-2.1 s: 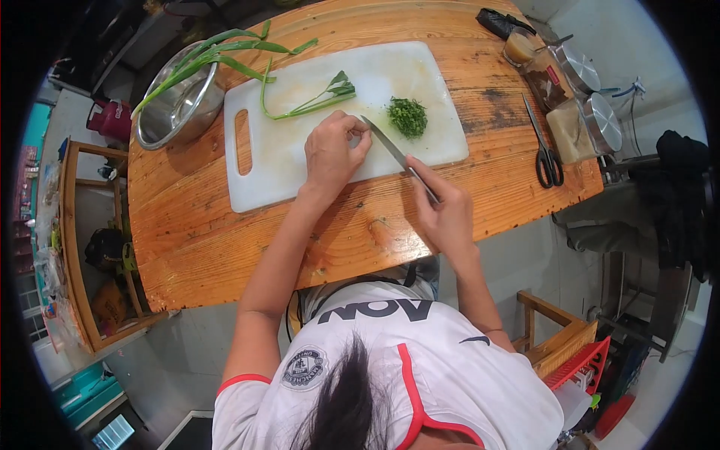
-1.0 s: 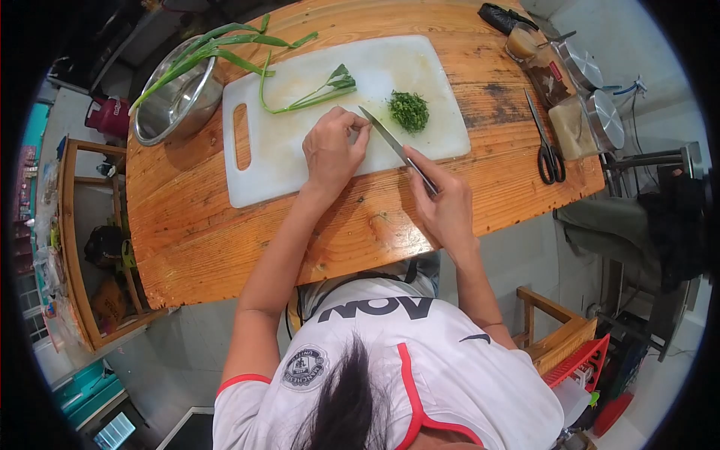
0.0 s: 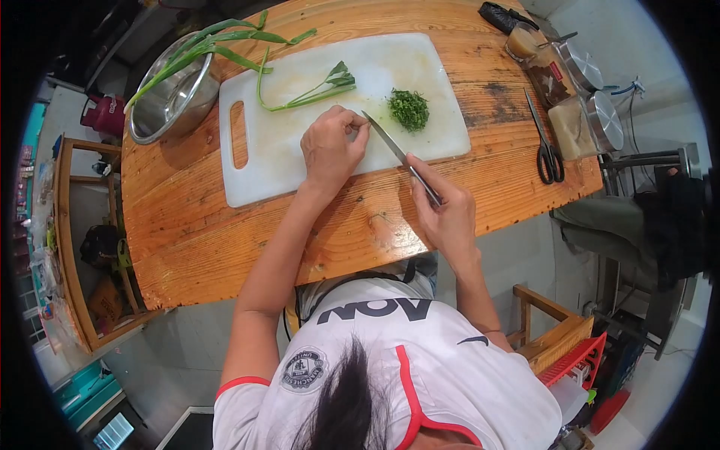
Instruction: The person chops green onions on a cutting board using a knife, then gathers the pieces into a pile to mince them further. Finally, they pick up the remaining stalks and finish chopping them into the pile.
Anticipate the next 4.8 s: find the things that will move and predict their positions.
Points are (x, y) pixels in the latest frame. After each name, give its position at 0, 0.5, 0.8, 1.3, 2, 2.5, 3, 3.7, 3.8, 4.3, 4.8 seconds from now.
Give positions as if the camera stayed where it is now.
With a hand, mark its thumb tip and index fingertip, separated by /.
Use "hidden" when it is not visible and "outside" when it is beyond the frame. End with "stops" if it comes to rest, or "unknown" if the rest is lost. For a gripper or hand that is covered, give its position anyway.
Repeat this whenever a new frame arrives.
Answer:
left hand: (366, 125)/(362, 124) (367, 128)/(365, 126) (365, 127)/(361, 125) (364, 127)/(362, 117) (363, 126)/(360, 122) (366, 127)/(361, 126) (364, 126)/(359, 126) (365, 133)/(363, 129) (366, 134)/(364, 130) (364, 145)/(364, 128) (368, 149)/(365, 127)

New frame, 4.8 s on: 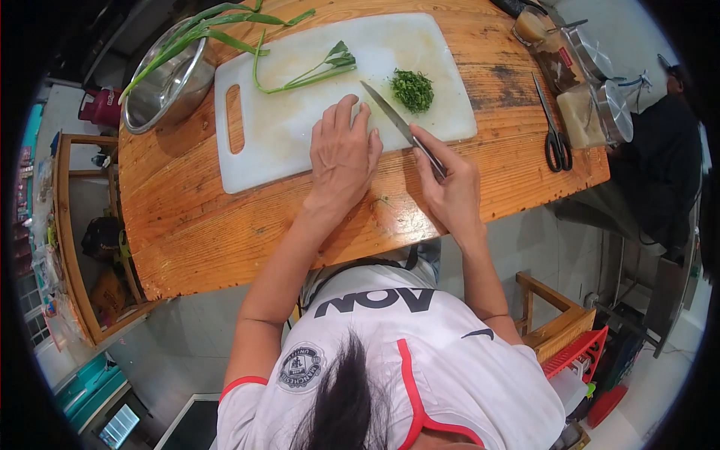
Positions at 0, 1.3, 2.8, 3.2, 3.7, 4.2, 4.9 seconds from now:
kitchen knife: (406, 132) (389, 129) (400, 136) (405, 149) (412, 133) (400, 149) (411, 120)
left hand: (370, 131)/(366, 108) (373, 139)/(363, 107) (369, 140)/(363, 108) (370, 141)/(361, 107) (369, 131)/(367, 109) (339, 91)/(345, 76) (327, 95)/(347, 63)
right hand: (416, 154)/(412, 130) (402, 151)/(396, 127) (413, 152)/(409, 129) (418, 167)/(414, 146) (425, 157)/(423, 131) (418, 175)/(412, 151) (419, 144)/(419, 124)

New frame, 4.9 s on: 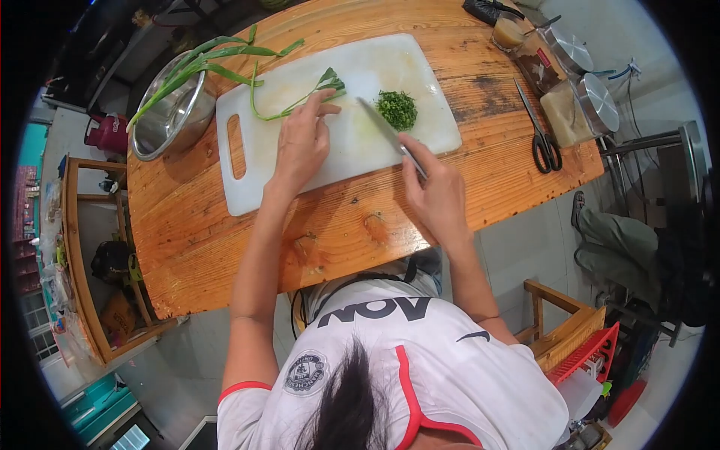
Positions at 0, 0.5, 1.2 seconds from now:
kitchen knife: (395, 138) (423, 136) (466, 147)
left hand: (318, 121)/(334, 90) (369, 151)/(419, 127) (382, 113)/(383, 102)
right hand: (404, 160)/(403, 141) (439, 172)/(422, 146) (477, 170)/(478, 148)

